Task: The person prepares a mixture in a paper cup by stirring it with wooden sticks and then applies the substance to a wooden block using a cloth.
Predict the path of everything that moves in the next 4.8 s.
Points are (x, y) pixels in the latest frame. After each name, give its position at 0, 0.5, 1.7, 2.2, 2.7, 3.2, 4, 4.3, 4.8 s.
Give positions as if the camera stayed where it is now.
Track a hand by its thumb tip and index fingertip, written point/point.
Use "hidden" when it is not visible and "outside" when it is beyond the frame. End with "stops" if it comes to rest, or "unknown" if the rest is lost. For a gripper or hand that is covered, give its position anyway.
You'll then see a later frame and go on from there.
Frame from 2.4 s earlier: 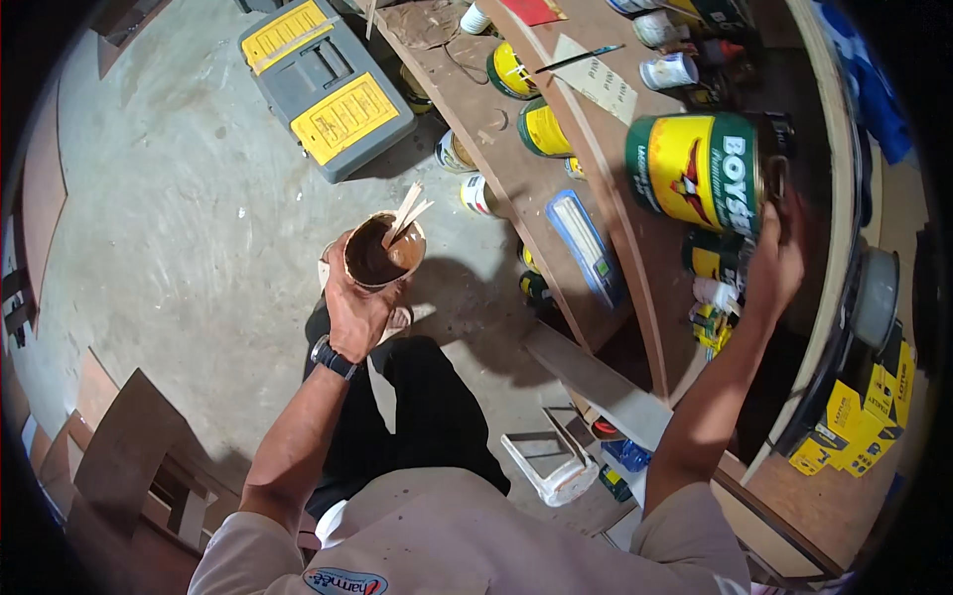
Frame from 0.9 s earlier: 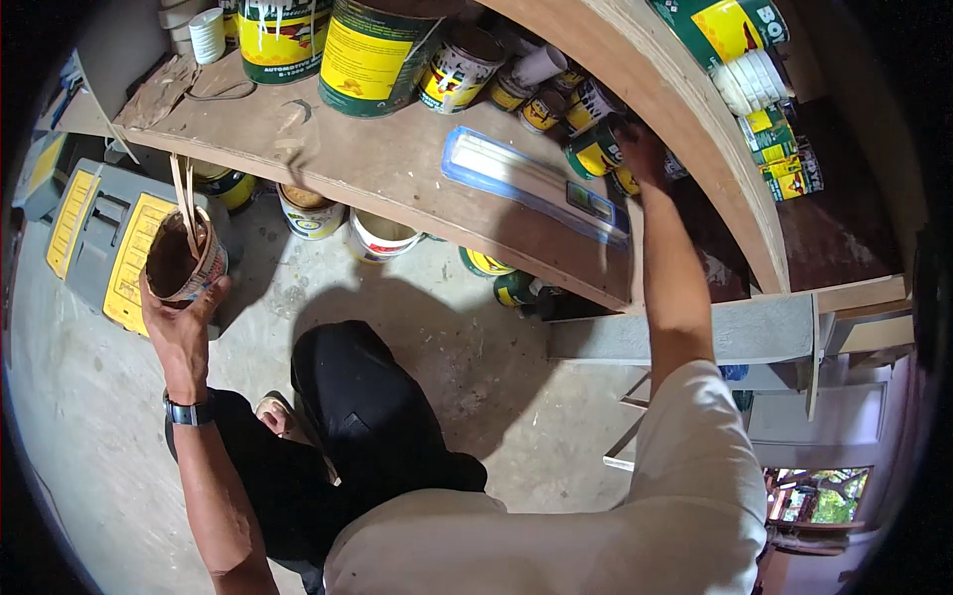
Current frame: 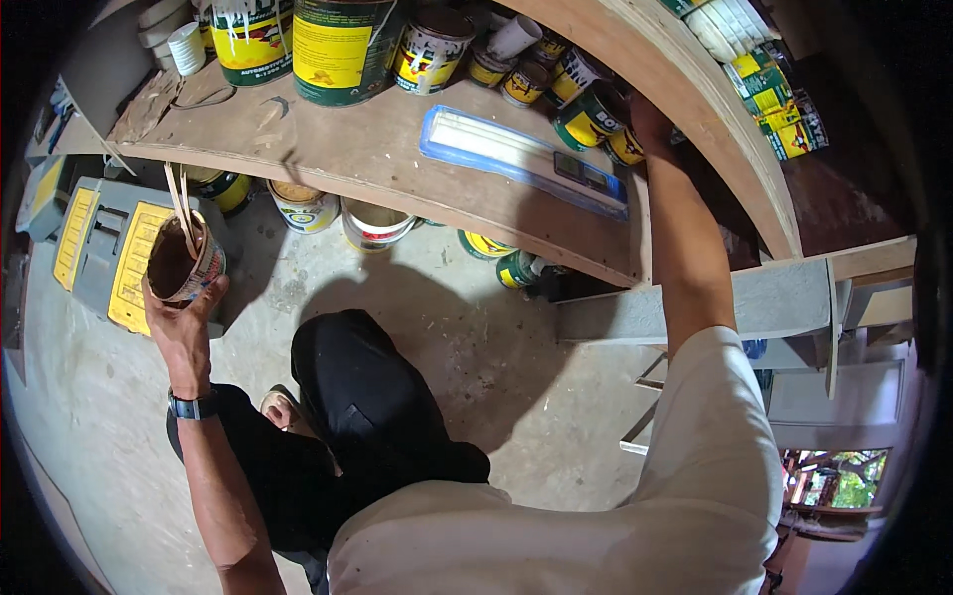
paper cup with wooden stirring sticks: (185, 260) (196, 251) (217, 250) (231, 236) (235, 236) (237, 231) (241, 230) (219, 247) (192, 269)
small green and yellow can with gold top: (590, 116) (590, 116) (549, 112) (327, 149) (252, 168) (242, 175) (301, 144) (401, 95) (577, 114)
left hand: (217, 279)/(175, 248) (226, 274)/(183, 242) (261, 269)/(190, 245) (270, 266)/(194, 229) (274, 259)/(200, 232) (275, 253)/(203, 228) (279, 257)/(214, 223) (256, 265)/(209, 240) (231, 284)/(182, 255)
right hand: (631, 80)/(644, 68) (605, 213)/(608, 213) (554, 95)/(620, 71) (321, 194)/(390, 62) (265, 207)/(244, 96) (272, 204)/(211, 124) (286, 172)/(348, 54) (394, 98)/(478, 35) (573, 89)/(636, 72)

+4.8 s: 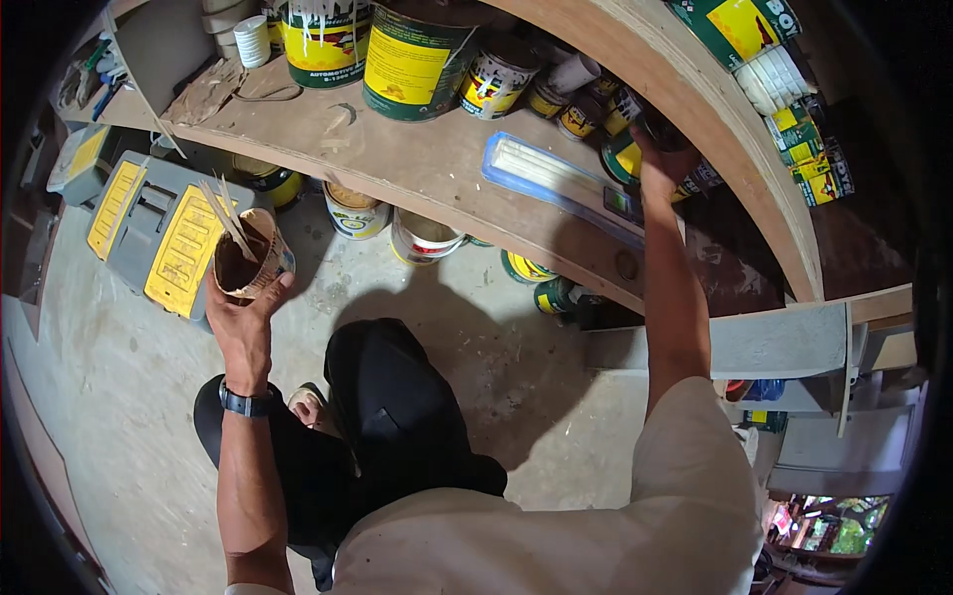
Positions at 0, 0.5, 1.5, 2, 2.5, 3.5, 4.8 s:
paper cup with wooden stirring sticks: (250, 256) (140, 228) hidden hidden hidden hidden hidden
left hand: (290, 276)/(240, 241) (214, 245)/(158, 216) outside unknown
right hand: (629, 127)/(687, 115) (628, 149)/(664, 138) (568, 449)/(608, 388) unknown

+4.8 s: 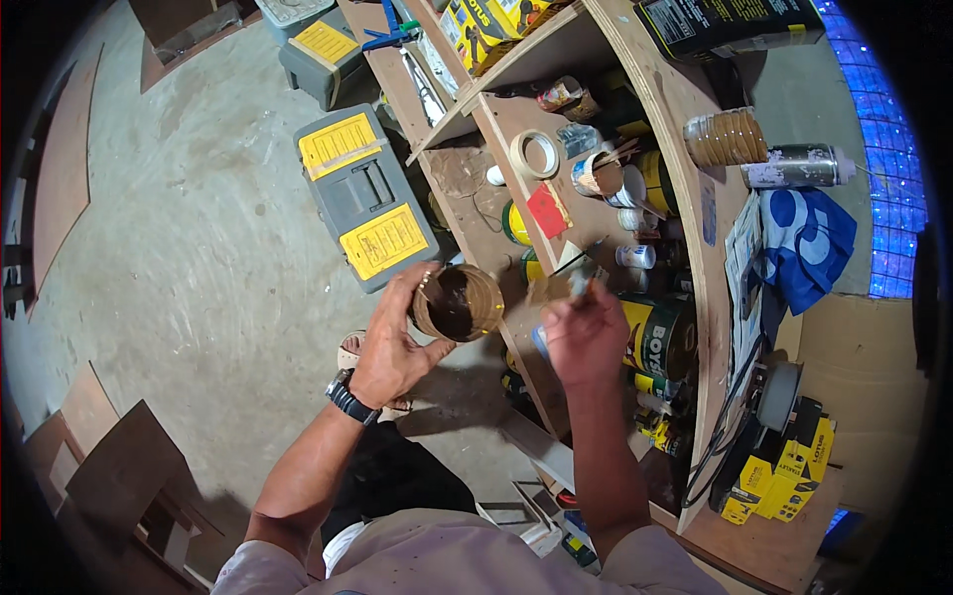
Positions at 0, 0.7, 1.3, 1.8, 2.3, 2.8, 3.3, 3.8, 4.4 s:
brown-stained ribbed jar with stick: (456, 302) (363, 268) (394, 284) (463, 372) (553, 460) (485, 426) (464, 411) (471, 326) (467, 301)
left hand: (453, 338)/(436, 267) (386, 293)/(347, 234) (404, 303)/(372, 250) (487, 377)/(440, 327) (570, 471)/(547, 420) (494, 446)/(477, 411) (472, 428)/(461, 394) (470, 342)/(464, 313) (466, 315)/(462, 289)
right hand: (606, 285)/(594, 281) (634, 97)/(648, 101) (587, 180)/(601, 162) (546, 391)/(549, 379) (557, 446)/(558, 435) (568, 444)/(570, 435) (542, 442)/(544, 434) (537, 359)/(539, 354) (606, 364)/(626, 370)

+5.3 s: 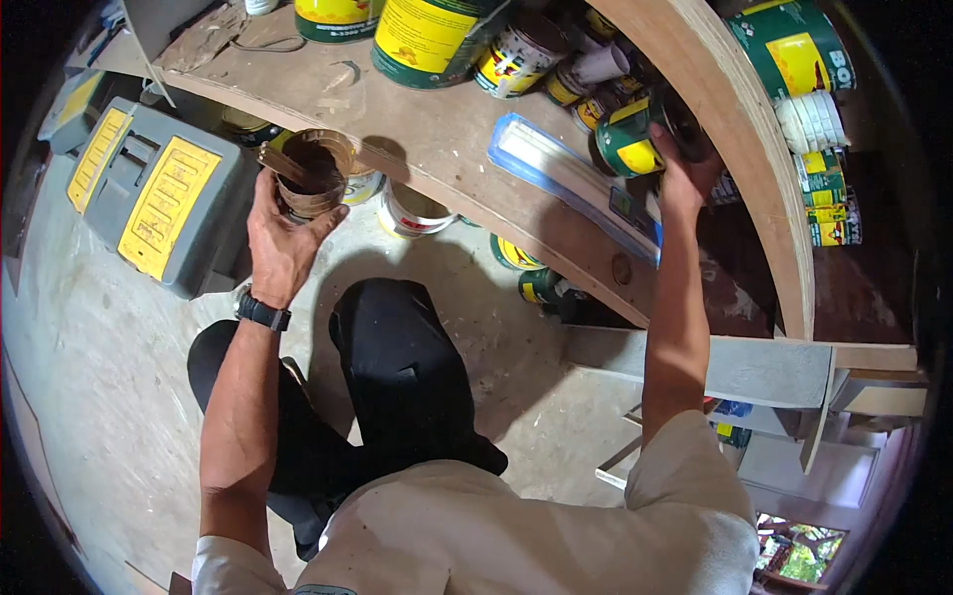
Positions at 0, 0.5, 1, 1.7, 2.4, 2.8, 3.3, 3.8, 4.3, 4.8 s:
small green and yellow can with gold top: (643, 135) (455, 104) (351, 98) (340, 98) (387, 88) (427, 91) (500, 91) (646, 150) (635, 171) hidden
brown-stained ribbed jar with stick: (313, 174) (311, 172) (305, 171) (307, 165) (318, 174) (330, 186) (335, 180) (288, 166) (134, 108) hidden
left hand: (345, 211)/(300, 163) (337, 215)/(283, 161) (324, 211)/(269, 163) (330, 205)/(266, 158) (352, 211)/(294, 153) (366, 212)/(308, 149) (366, 223)/(330, 185) (323, 197)/(284, 161) (187, 132)/(132, 100) unknown
right hand: (649, 131)/(700, 113) (426, 150)/(524, 33) (348, 143)/(360, 23) (344, 134)/(326, 30) (360, 124)/(431, 6) (427, 103)/(504, 15) (528, 78)/(587, 46) (655, 128)/(702, 123) (633, 159)/(669, 156) (624, 252)/(661, 247)

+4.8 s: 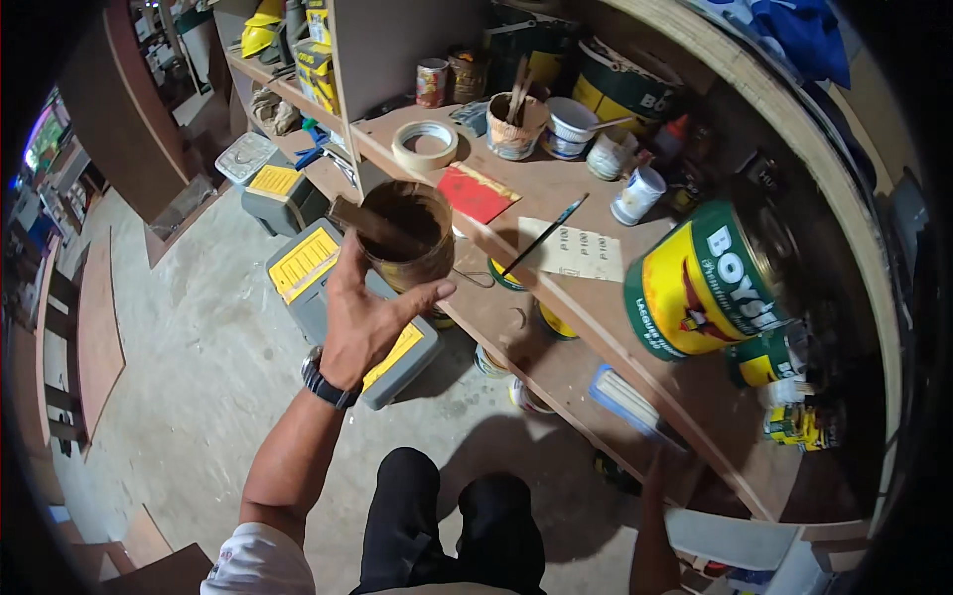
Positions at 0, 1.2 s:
left hand: (446, 288)/(392, 226) (313, 433)/(321, 435)
right hand: (658, 447)/(688, 444) (561, 495)/(565, 504)

